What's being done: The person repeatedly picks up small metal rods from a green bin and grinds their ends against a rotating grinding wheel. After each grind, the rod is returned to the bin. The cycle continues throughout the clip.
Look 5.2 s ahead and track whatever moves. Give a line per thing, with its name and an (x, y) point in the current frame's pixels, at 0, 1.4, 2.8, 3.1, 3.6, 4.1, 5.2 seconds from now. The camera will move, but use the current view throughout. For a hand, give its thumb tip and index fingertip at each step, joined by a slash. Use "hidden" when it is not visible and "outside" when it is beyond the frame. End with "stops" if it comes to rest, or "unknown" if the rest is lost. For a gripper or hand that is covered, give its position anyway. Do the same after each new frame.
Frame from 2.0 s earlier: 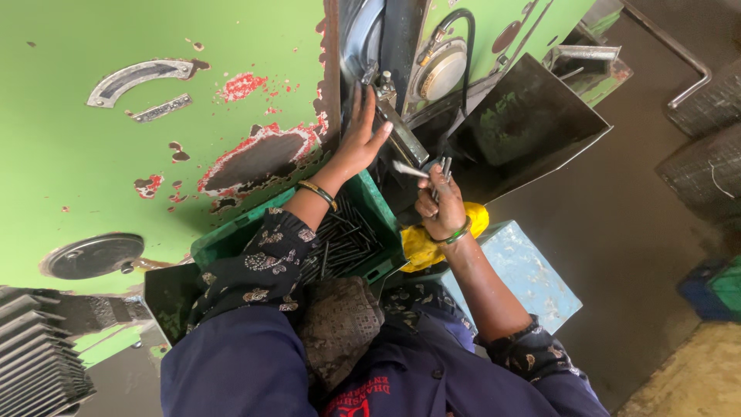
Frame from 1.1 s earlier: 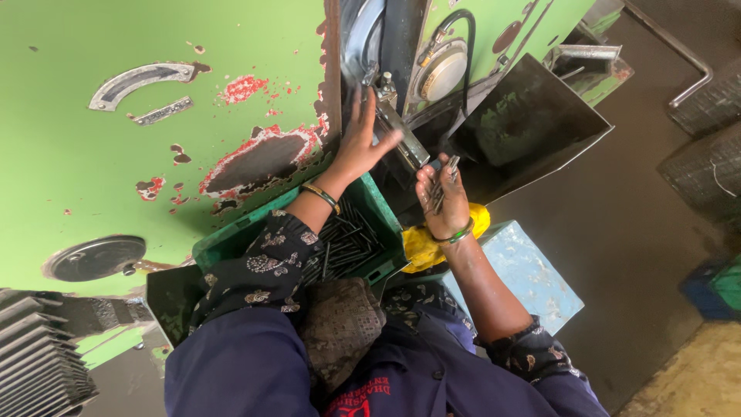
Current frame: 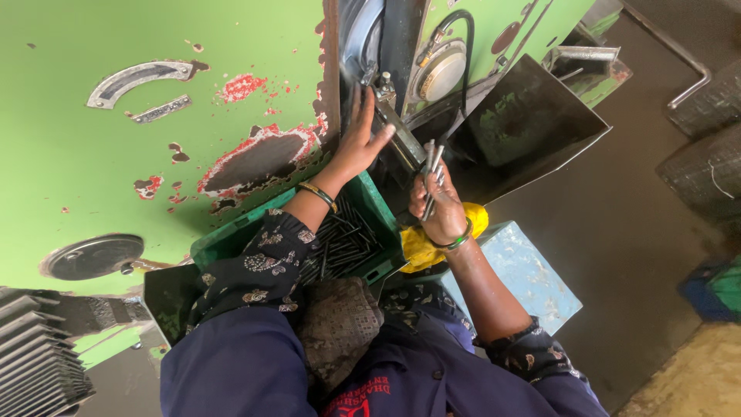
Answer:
left hand: (393, 129)/(367, 83) (394, 136)/(367, 87) (400, 145)/(367, 87) (396, 139)/(367, 88) (401, 154)/(367, 88) (389, 126)/(369, 86) (405, 159)/(365, 87)
right hand: (434, 175)/(429, 149) (436, 167)/(421, 151) (431, 174)/(429, 169) (439, 171)/(432, 167) (439, 167)/(432, 153) (445, 168)/(438, 171) (440, 168)/(433, 159)

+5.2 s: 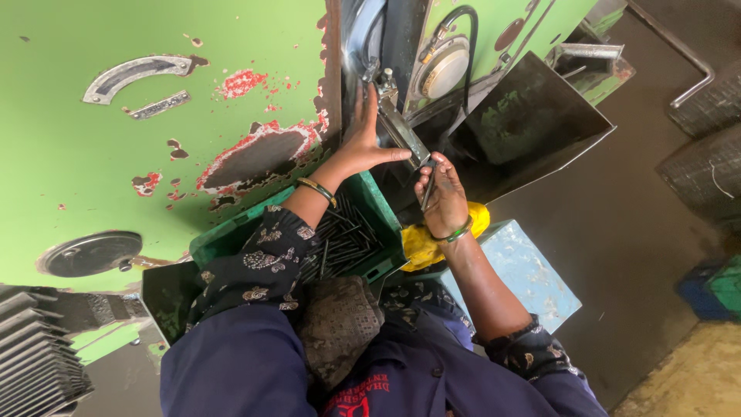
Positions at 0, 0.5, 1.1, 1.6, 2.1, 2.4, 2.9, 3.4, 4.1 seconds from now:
left hand: (406, 157)/(367, 83) (389, 126)/(370, 84) (408, 163)/(367, 84) (387, 116)/(369, 82) (396, 136)/(371, 84) (388, 125)/(370, 83) (391, 125)/(369, 82) (333, 249)/(354, 198) (331, 210)/(344, 181)
right hand: (442, 166)/(435, 157) (442, 173)/(439, 163) (436, 167)/(429, 147) (444, 166)/(431, 149) (438, 167)/(428, 150) (437, 167)/(427, 152) (436, 170)/(427, 153) (431, 173)/(427, 156) (356, 242)/(348, 220)

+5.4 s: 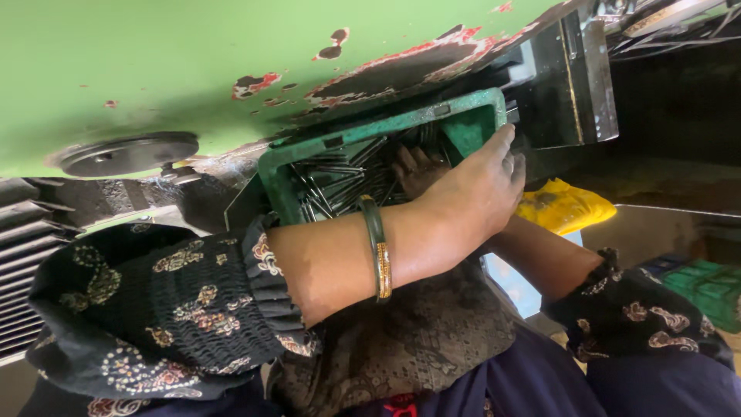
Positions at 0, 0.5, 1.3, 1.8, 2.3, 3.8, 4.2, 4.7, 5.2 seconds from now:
bunch of small metal rods: hidden hidden hidden hidden hidden hidden hidden (428, 205) (432, 181)
left hand: (479, 207)/(498, 169) (483, 191)/(510, 155) (476, 181)/(499, 152) (480, 184)/(498, 155) (478, 186)/(492, 160) (483, 172)/(506, 146) (506, 153)/(546, 123) (503, 147)/(543, 122) (502, 141)/(518, 125)
right hand: (404, 173)/(405, 151) (438, 138)/(456, 110) (449, 135)/(496, 99) (455, 129)/(497, 94) (459, 125)/(496, 90) (477, 114)/(500, 79) (438, 134)/(437, 103) (424, 236)/(406, 213) (419, 139)/(415, 113)

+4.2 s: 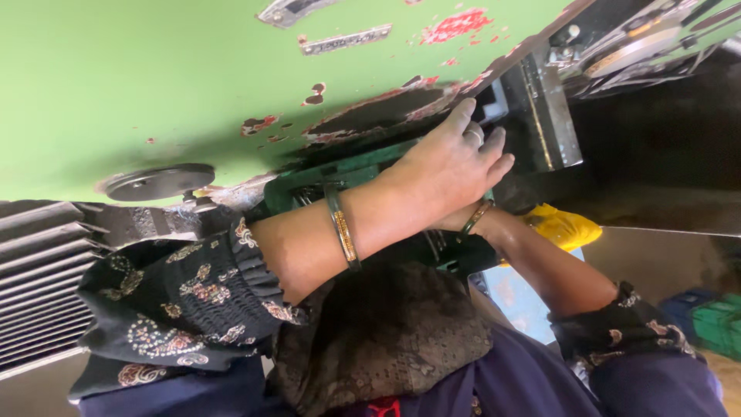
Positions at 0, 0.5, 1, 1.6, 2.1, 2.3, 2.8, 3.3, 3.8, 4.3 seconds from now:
bunch of small metal rods: hidden (419, 228) (422, 207) (427, 199) (425, 216) (441, 219) (622, 201) (593, 205) (575, 194) (575, 197)
left hand: (471, 176)/(504, 150) (470, 171)/(502, 149) (469, 167)/(484, 153) (463, 160)/(477, 150) (469, 161)/(476, 154) (463, 168)/(487, 164) (562, 180)/(618, 147) (568, 105)/(551, 30) (565, 109)/(548, 36) (567, 116)/(547, 40)
right hand: (421, 164)/(420, 137) (416, 257)/(399, 237) (408, 169)/(405, 147) (412, 206)/(408, 191) (422, 239)/(422, 229) (439, 225)/(436, 217) (639, 192)/(623, 201) (597, 203)/(588, 208) (575, 183)/(564, 183) (574, 185)/(565, 181)

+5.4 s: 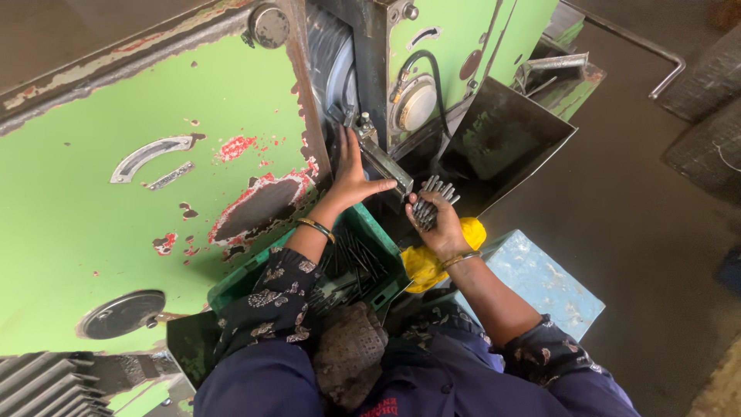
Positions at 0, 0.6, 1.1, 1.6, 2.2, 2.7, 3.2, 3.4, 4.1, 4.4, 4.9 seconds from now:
left hand: (393, 184)/(347, 126) (378, 161)/(348, 125) (393, 186)/(346, 126) (392, 183)/(346, 128) (375, 161)/(347, 126) (369, 155)/(347, 127) (381, 164)/(348, 124) (370, 152)/(348, 123) (376, 162)/(349, 127) (372, 157)/(348, 126) (385, 172)/(347, 127)
right hand: (425, 194)/(425, 189) (427, 197)/(423, 201) (419, 191)/(415, 193) (422, 193)/(419, 195) (417, 196)/(417, 202) (419, 197)/(416, 195) (421, 192)/(417, 191) (424, 191)/(419, 186) (423, 192)/(422, 186) (421, 189)/(425, 197) (419, 192)/(418, 192)

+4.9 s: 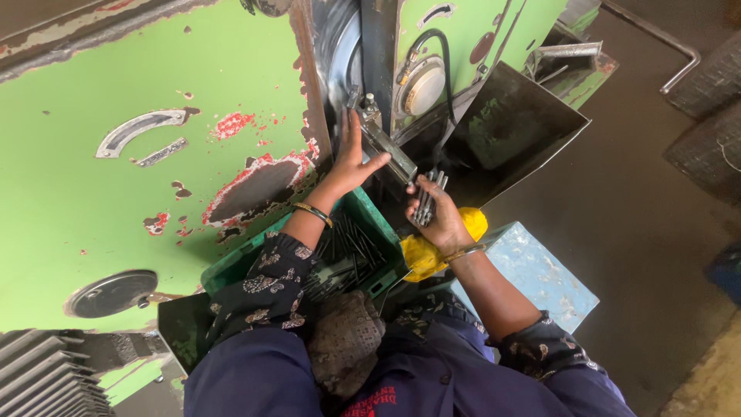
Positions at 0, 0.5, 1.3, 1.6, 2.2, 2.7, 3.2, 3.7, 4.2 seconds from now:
left hand: (388, 157)/(350, 109) (397, 175)/(349, 109) (375, 143)/(351, 108) (394, 172)/(349, 109) (393, 170)/(349, 112) (384, 153)/(351, 110) (377, 141)/(351, 106) (386, 154)/(350, 108) (397, 176)/(349, 108)

